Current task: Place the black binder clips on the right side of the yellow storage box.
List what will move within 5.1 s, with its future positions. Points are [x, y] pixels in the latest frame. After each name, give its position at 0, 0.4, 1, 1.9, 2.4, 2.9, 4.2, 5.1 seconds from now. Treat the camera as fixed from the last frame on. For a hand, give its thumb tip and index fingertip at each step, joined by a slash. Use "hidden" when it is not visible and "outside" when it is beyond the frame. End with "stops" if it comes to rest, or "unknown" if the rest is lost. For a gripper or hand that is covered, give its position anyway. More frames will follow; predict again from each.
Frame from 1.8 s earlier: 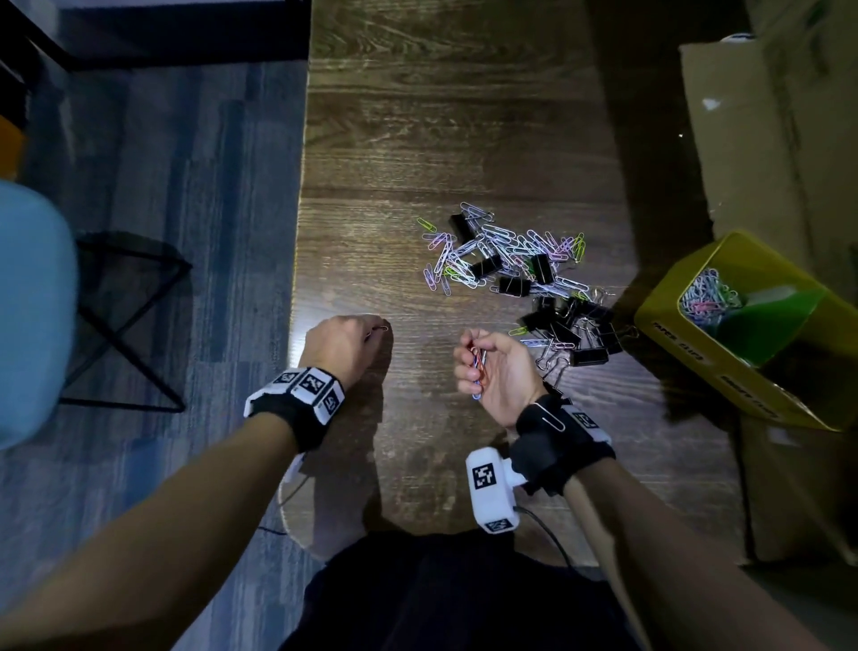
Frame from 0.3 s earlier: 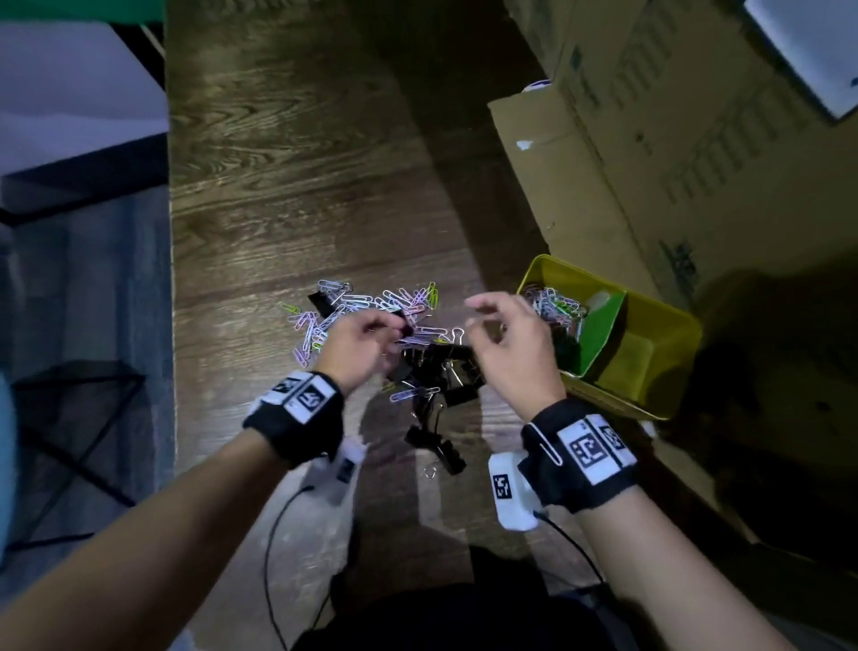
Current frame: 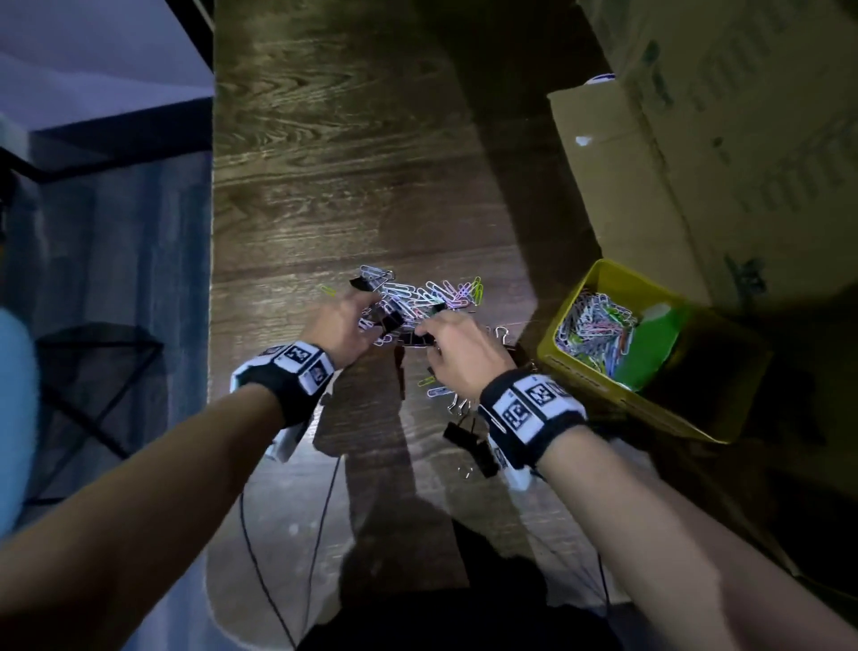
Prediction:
black binder clip: [361, 285] [361, 285] [376, 283] [348, 222] stops
black binder clip: [390, 322] [389, 321] [378, 288] [362, 243] stops
black binder clip: hidden hidden [432, 306] [444, 310] [503, 304] [500, 305] [520, 310] [520, 310]
bunch of colored paper clips: [416, 298] [416, 298] [416, 298] [416, 298] [428, 309] [432, 320] [395, 376] [378, 387]
left hand: [378, 327]/[378, 298] [386, 320]/[383, 317] [373, 292]/[363, 293] [353, 244]/[344, 235] [406, 337]/[408, 307] [437, 329]/[462, 308] [400, 382]/[404, 342] [356, 384]/[358, 366]
right hand: [436, 348]/[417, 330] [407, 331]/[415, 316] [443, 293]/[428, 288] [436, 311]/[455, 317] [503, 312]/[515, 303] [454, 353]/[484, 301] [407, 391]/[406, 353] [414, 383]/[406, 365]

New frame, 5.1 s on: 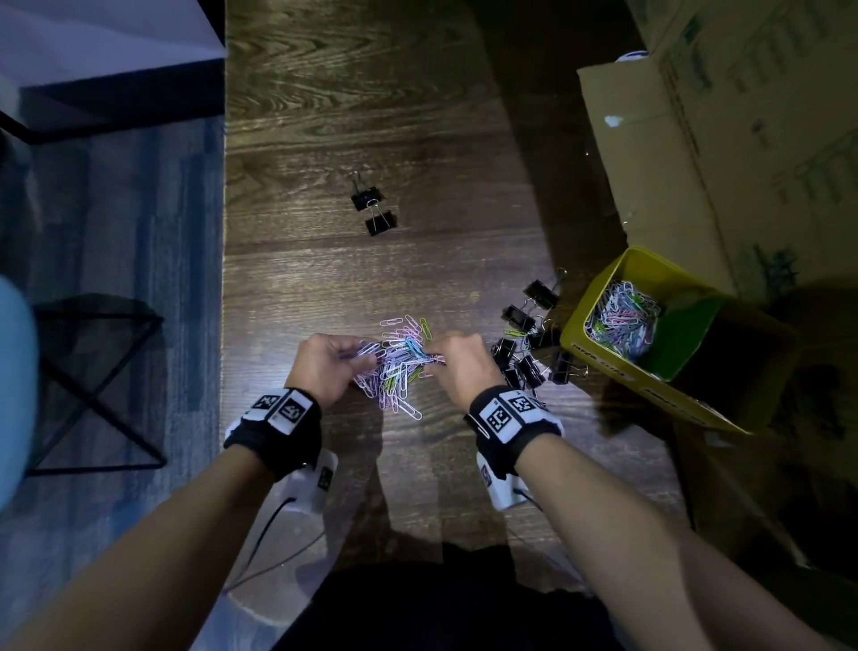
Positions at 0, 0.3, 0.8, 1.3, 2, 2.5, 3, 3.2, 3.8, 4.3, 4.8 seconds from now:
bunch of colored paper clips: [370, 357] [360, 344] [598, 270] [633, 294] hidden hidden hidden hidden hidden hidden hidden
bunch of colored paper clips: [424, 354] [441, 352] [646, 305] [665, 290] hidden hidden hidden hidden hidden hidden hidden
bunch of colored paper clips: [395, 369] [395, 369] hidden hidden [415, 376] [395, 384] [394, 393] [396, 390] [374, 374] [487, 288] [641, 305]
bunch of colored paper clips: hidden hidden hidden hidden hidden hidden hidden hidden [430, 373] [577, 314] [737, 293]
left hand: [374, 364]/[376, 346] [364, 348]/[366, 337] [604, 272]/[608, 260] [640, 297]/[641, 289] [423, 363]/[429, 327] [392, 419]/[401, 339] [387, 406]/[394, 389] [388, 395]/[393, 392] [369, 376]/[377, 362] [498, 299]/[498, 280] [643, 313]/[639, 295]
right hand: [432, 365]/[424, 347] [429, 362]/[432, 338] [634, 319]/[655, 298] [651, 286]/[663, 277] [454, 373]/[438, 344] [399, 429]/[415, 347] [420, 395]/[413, 393] [428, 391]/[417, 391] [427, 372]/[437, 353] [571, 319]/[590, 300] [718, 292]/[743, 285]

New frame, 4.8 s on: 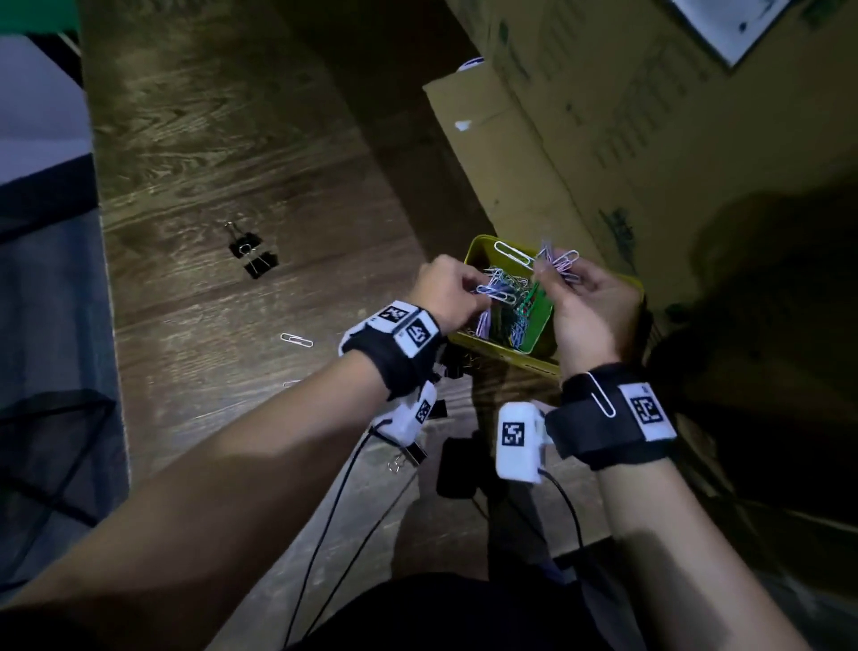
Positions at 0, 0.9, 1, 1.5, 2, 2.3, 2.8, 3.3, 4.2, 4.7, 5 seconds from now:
black binder clip: [386, 374] [386, 374] [386, 374] [386, 374] [386, 374] [386, 374] [386, 374] [386, 374] [386, 374] [384, 370] [339, 345]
small bunch of paper clips: hidden [331, 423] [340, 422] [311, 427] [315, 434] [317, 438] [321, 444] [390, 351] hidden hidden hidden
left hand: [493, 296]/[490, 280] [306, 397]/[312, 358] [310, 421]/[318, 385] [300, 478]/[293, 418] [305, 453]/[316, 413] [306, 454]/[316, 428] [307, 459]/[300, 452] [302, 417]/[298, 410] [397, 337]/[406, 315] [386, 386]/[404, 359] [342, 363]/[346, 329]
right hand: [535, 263]/[547, 253] [376, 364]/[365, 359] [363, 404]/[356, 405] [348, 450]/[333, 437] [329, 448]/[324, 421] [338, 437]/[336, 435] [347, 437]/[339, 431] [376, 366]/[379, 361] [452, 358]/[446, 345] [422, 383]/[418, 361] [454, 388]/[450, 373]

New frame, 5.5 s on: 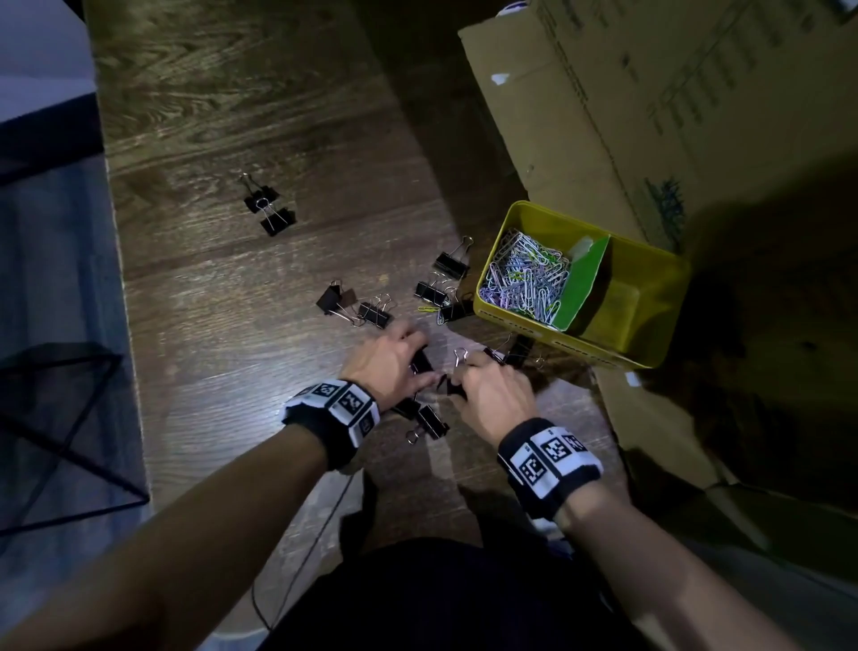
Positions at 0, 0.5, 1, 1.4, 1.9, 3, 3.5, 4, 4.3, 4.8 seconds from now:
black binder clip: [430, 293] [430, 293] [412, 259] stops
black binder clip: [330, 299] [311, 281] [292, 267] stops
black binder clip: [421, 362] [386, 323] [353, 286] stops
small bunch of paper clips: hidden hidden hidden hidden hidden [320, 433] [332, 431] [333, 449] [327, 450] [324, 455]
left hand: [436, 372]/[426, 336] [378, 316]/[382, 285] [400, 320]/[429, 280] [410, 352]/[439, 325] [406, 358]/[459, 332] [278, 442]/[299, 401] [310, 447]/[321, 389] [293, 462]/[315, 446] [306, 463]/[318, 436] [309, 446]/[328, 423]
right hand: [454, 393]/[459, 383] [456, 346]/[448, 321] [463, 372]/[466, 362] [467, 372]/[484, 351] [421, 446]/[414, 414] [372, 441]/[359, 414] [364, 443]/[352, 412] [345, 445]/[344, 425] [326, 474]/[344, 421] [361, 455]/[349, 441]

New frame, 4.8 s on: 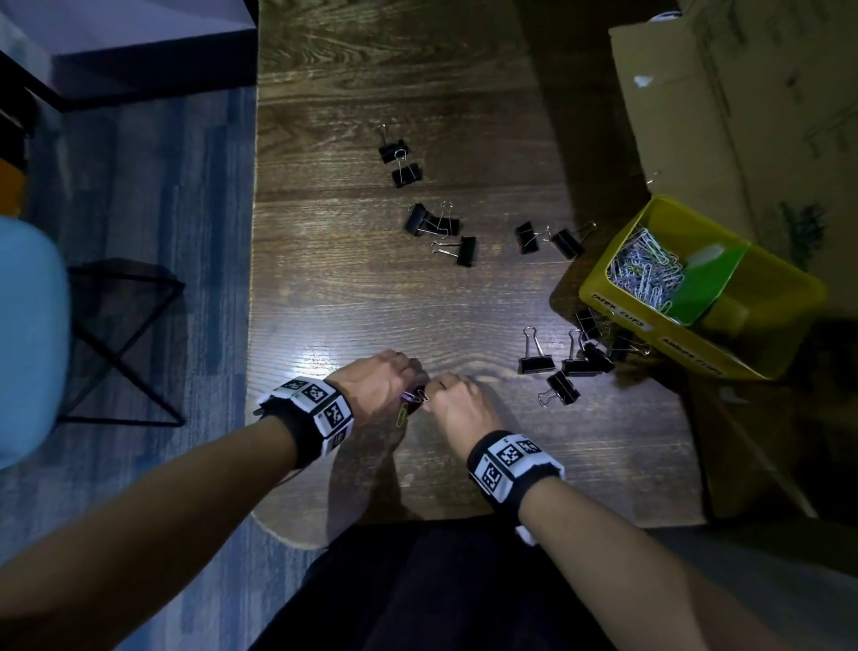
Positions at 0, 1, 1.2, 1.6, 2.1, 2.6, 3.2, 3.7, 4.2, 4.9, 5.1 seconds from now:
black binder clip: [393, 150] [393, 150] [393, 150] [393, 150] [393, 150] [393, 150] [393, 150] [395, 144] [495, 271] hidden hidden
black binder clip: [406, 174] [406, 174] [406, 174] [406, 174] [406, 174] [406, 174] [406, 174] [410, 161] [484, 293] hidden hidden
black binder clip: [563, 388] [563, 388] [563, 388] [563, 388] [563, 388] [563, 388] [489, 368] [477, 445] stops
bunch of black binder clips: hidden hidden hidden hidden hidden hidden hidden hidden hidden [529, 340] [546, 327]
small bunch of paper clips: [413, 399] [463, 391] [470, 396] hidden hidden hidden hidden hidden hidden hidden hidden
left hand: [406, 386]/[422, 370] [404, 420]/[391, 412] [404, 417]/[393, 412] [453, 376]/[447, 385] [681, 231]/[684, 244] [529, 215]/[544, 192] [512, 284]/[525, 263] [419, 162]/[405, 141] [501, 293]/[506, 285] [504, 321]/[516, 293] [494, 307]/[505, 290]
right hand: [446, 408]/[436, 393] [454, 388]/[448, 387] [467, 397]/[464, 393] [510, 390]/[507, 396] [692, 227]/[669, 231] [629, 337]/[620, 333] [492, 338]/[509, 303] [527, 231]/[541, 217] [504, 319]/[512, 290] [530, 344]/[537, 330] [548, 329]/[548, 320]

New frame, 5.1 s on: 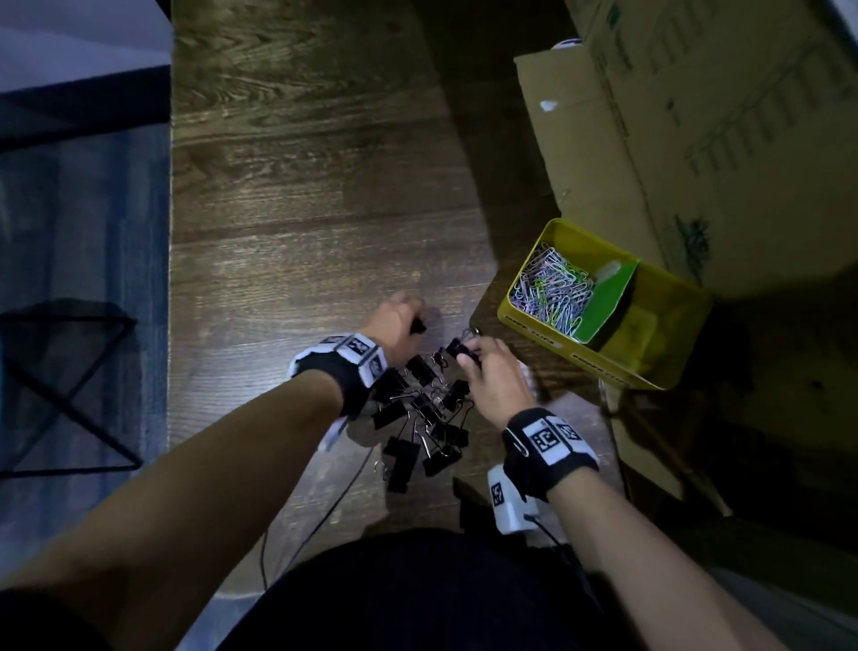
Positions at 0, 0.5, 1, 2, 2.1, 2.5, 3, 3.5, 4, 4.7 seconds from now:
yellow storage box: [605, 305] [605, 305] [605, 305] [605, 305] [605, 305] [597, 305] [503, 277] [356, 276] stops
bunch of black binder clips: [416, 325] [358, 366] [371, 387] [490, 315] [564, 319] [645, 330] [364, 312] stops
bunch of black binder clips: [463, 352] [491, 347] [434, 360] [633, 319] [659, 321] [533, 305] [415, 291] stops
left hand: [414, 334]/[425, 316] [381, 369]/[373, 354] [389, 397]/[376, 379] [508, 302]/[508, 282] [586, 303]/[597, 291] [656, 324]/[661, 312] [360, 314]/[369, 313] [344, 396]/[343, 347] [350, 387]/[347, 363] [395, 378]/[391, 354]
right hand: [462, 354]/[466, 343] [481, 300]/[476, 331] [424, 361]/[429, 360] [647, 303]/[637, 290] [676, 304]/[674, 290] [697, 320]/[707, 304] [584, 321]/[581, 291] [421, 294]/[431, 261] [455, 404]/[453, 380] [424, 401]/[427, 377]

